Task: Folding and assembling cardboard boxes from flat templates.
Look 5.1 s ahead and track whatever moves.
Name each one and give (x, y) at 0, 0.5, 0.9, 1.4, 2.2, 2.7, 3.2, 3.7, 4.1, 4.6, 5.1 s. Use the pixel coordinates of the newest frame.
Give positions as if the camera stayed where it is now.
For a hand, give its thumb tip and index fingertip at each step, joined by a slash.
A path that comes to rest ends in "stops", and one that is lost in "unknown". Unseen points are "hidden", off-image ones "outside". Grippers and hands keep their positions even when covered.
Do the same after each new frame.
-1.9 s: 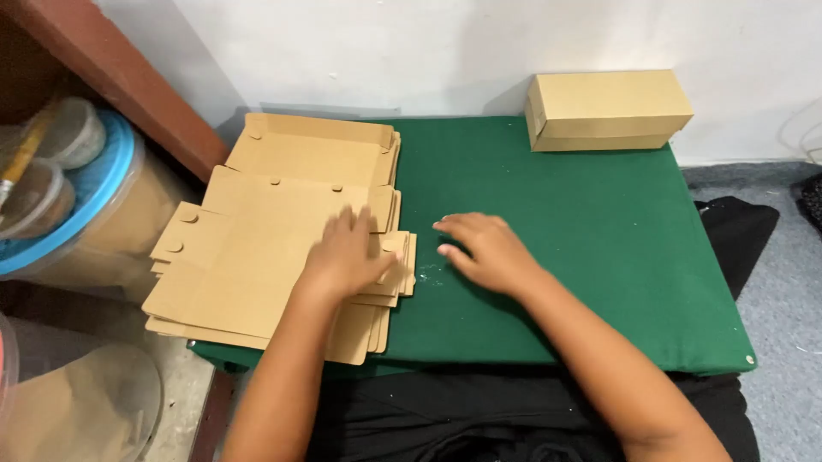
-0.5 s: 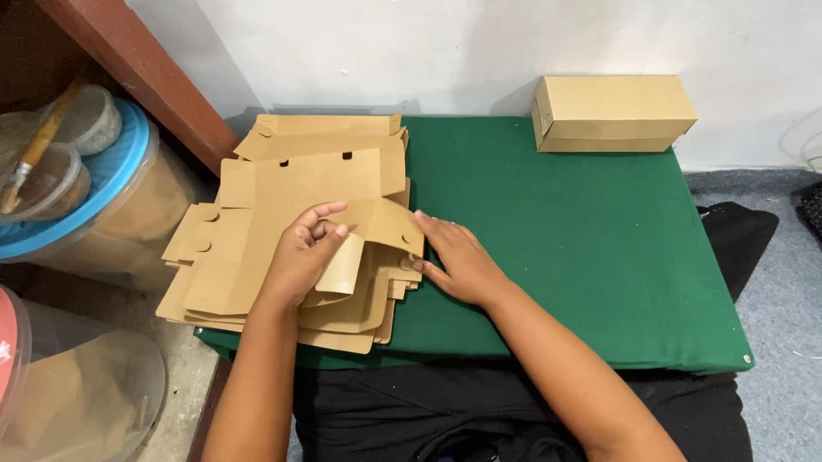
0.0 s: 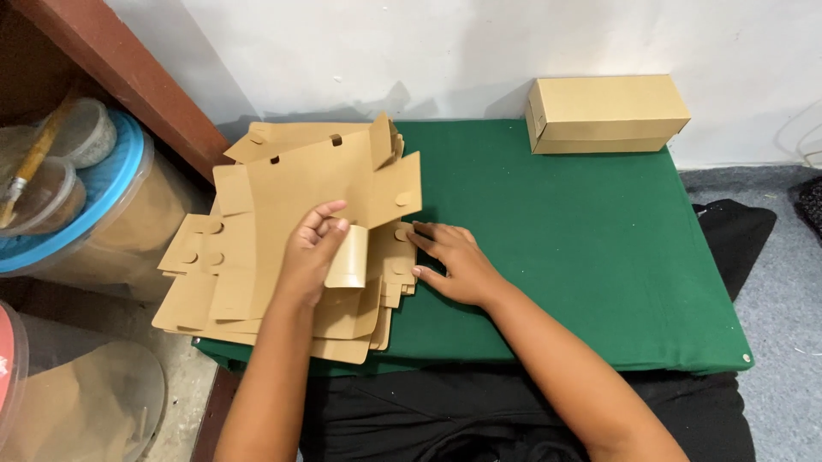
flat brown cardboard box template: (308, 221) (349, 240) (376, 242) (384, 244) (474, 229) (465, 219) (466, 221) (466, 197) (463, 191) stops
left hand: (339, 225)/(339, 204) (432, 250)/(434, 233) (452, 280)/(458, 245) (306, 213)/(293, 195) (323, 244)/(295, 224) (331, 233)/(322, 211) (395, 237)/(386, 204) (394, 194)/(403, 182) (418, 236)/(408, 221) (417, 228)/(407, 209) (420, 218)/(414, 198)
right hand: (411, 270)/(405, 234) (422, 269)/(419, 258) (518, 184)/(478, 186) (485, 228)/(475, 209) (577, 225)/(570, 201) (567, 224)/(581, 190) (491, 333)/(471, 268) (489, 262)/(485, 258) (506, 243)/(533, 233) (500, 226)/(532, 220) (504, 220)/(517, 192)

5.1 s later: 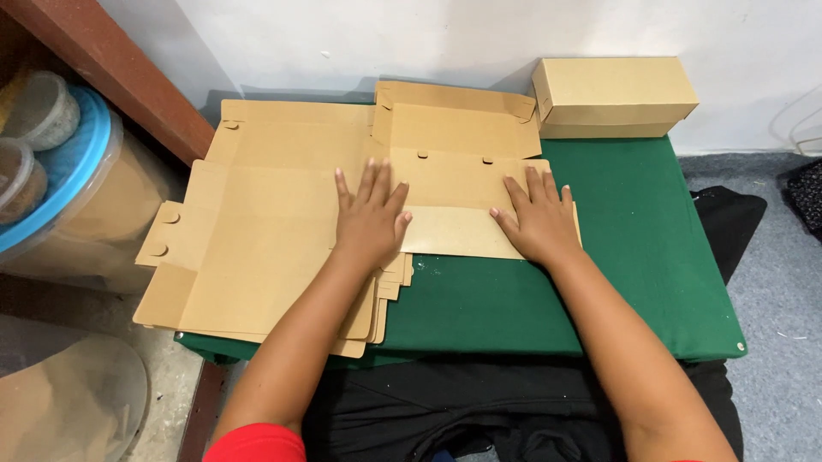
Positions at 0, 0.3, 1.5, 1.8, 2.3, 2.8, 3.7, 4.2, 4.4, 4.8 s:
flat brown cardboard box template: (457, 180) (455, 180) (459, 182) (458, 180) (472, 193) (480, 209) (475, 210) (492, 215) (504, 204) (447, 221)
left hand: (408, 209)/(402, 187) (412, 215)/(400, 185) (425, 225)/(411, 187) (427, 242)/(411, 197) (414, 227)/(404, 215) (429, 197)/(419, 192) (419, 200)/(391, 170) (402, 177)/(384, 153) (347, 153)/(357, 136) (266, 146)/(297, 107)
right hand: (496, 211)/(509, 181) (486, 213)/(504, 179) (463, 264)/(468, 208) (467, 256)/(465, 224) (495, 226)/(502, 222) (496, 207)/(518, 210) (460, 253)/(476, 203) (480, 277)/(484, 218) (490, 253)/(491, 211) (439, 284)/(432, 236)

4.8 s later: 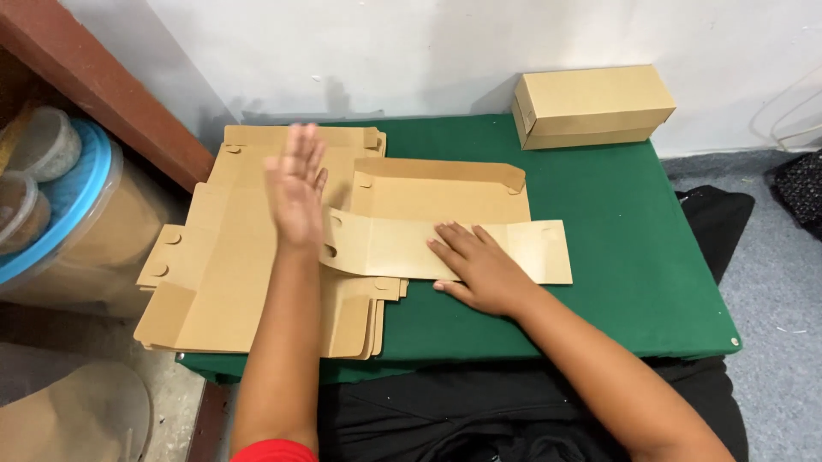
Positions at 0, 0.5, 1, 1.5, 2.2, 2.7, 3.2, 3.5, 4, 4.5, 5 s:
flat brown cardboard box template: (442, 226) (441, 219) (438, 215) (444, 216) (446, 213) (443, 214) (445, 211) (447, 209) (448, 210) (447, 210) (442, 207)
left hand: (266, 160)/(295, 122) (429, 239)/(420, 208) (424, 232)/(411, 205) (409, 225)/(397, 200) (411, 225)/(398, 199) (408, 226)/(394, 200) (500, 248)/(487, 214) (414, 232)/(407, 203) (448, 242)/(446, 213) (457, 243)/(454, 214) (421, 232)/(425, 211)
right hand: (436, 287)/(428, 241) (467, 258)/(479, 217) (449, 234)/(461, 200) (448, 245)/(478, 205) (498, 225)/(528, 192) (459, 231)/(466, 198) (499, 224)/(513, 195) (500, 221)/(513, 193) (484, 237)/(488, 205) (464, 232)/(468, 202) (507, 223)/(519, 192)

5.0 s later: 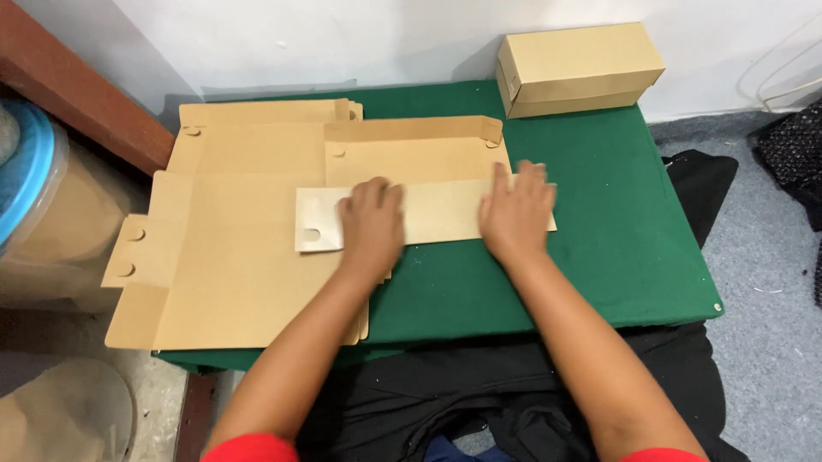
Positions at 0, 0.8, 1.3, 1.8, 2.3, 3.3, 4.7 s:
flat brown cardboard box template: (420, 186) (426, 184) (413, 178) (426, 185) (451, 199) (442, 188) (409, 182)
left hand: (399, 213)/(401, 191) (407, 201)/(410, 175) (334, 200)/(334, 169) (408, 213)/(400, 183) (415, 254)/(417, 211) (447, 228)/(406, 160) (269, 213)/(261, 167)
right hand: (488, 199)/(500, 166) (455, 188)/(453, 175) (480, 186)/(496, 154) (470, 201)/(474, 172) (493, 235)/(508, 210) (517, 201)/(515, 188) (550, 204)/(544, 180)

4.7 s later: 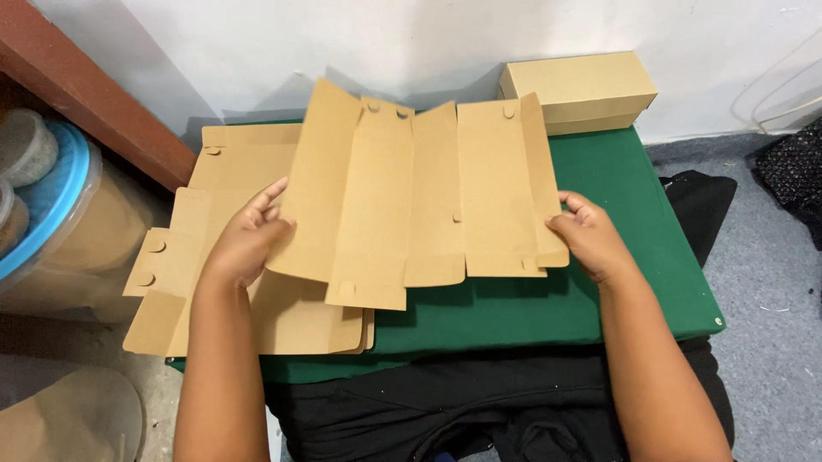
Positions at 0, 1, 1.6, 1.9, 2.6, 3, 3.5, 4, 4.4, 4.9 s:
flat brown cardboard box template: (417, 199) (455, 203) (439, 195) (422, 195) (432, 201) (434, 200) (441, 200) (434, 201) (431, 201) (429, 206)
left hand: (284, 227)/(278, 185) (420, 241)/(458, 223) (382, 244)/(396, 236) (378, 264)/(386, 243) (370, 256)/(336, 218) (374, 256)/(363, 215) (402, 247)/(405, 222) (425, 235)/(417, 207) (420, 229)/(417, 204) (410, 225)/(408, 218)
right hand: (553, 221)/(547, 198) (564, 186)/(538, 179) (591, 193)/(574, 166) (529, 236)/(525, 190) (520, 236)/(532, 224) (511, 239)/(520, 199) (509, 220)/(509, 220) (457, 226)/(466, 200) (451, 215)/(449, 184) (505, 199)/(497, 179)

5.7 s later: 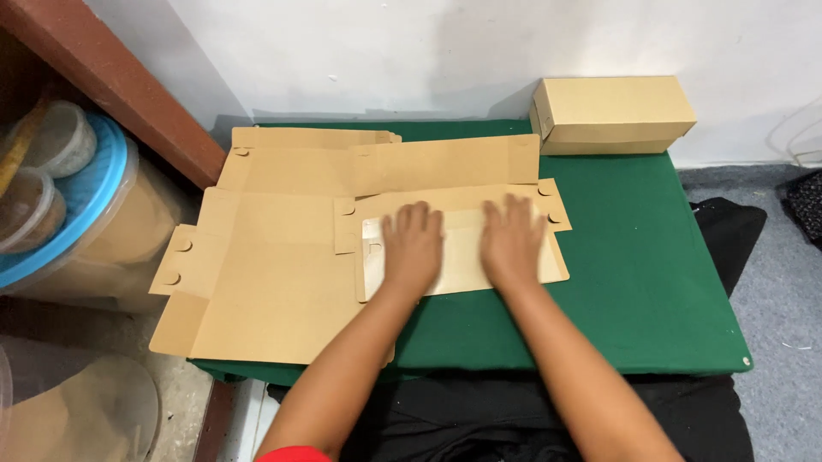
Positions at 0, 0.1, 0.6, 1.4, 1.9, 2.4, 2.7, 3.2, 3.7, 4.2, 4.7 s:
left hand: (438, 235)/(438, 216) (451, 238)/(454, 219) (422, 228)/(429, 211) (456, 236)/(454, 211) (421, 229)/(422, 207) (424, 230)/(427, 208) (455, 232)/(458, 208) (455, 238)/(463, 221) (421, 225)/(426, 215) (414, 220)/(421, 211) (436, 238)/(432, 215)
right hand: (491, 225)/(489, 207) (467, 231)/(462, 210) (493, 222)/(490, 203) (467, 227)/(461, 208) (493, 216)/(487, 203) (511, 212)/(503, 199) (466, 217)/(462, 206) (468, 225)/(463, 212) (499, 213)/(493, 202) (516, 219)/(507, 206) (509, 226)/(500, 216)

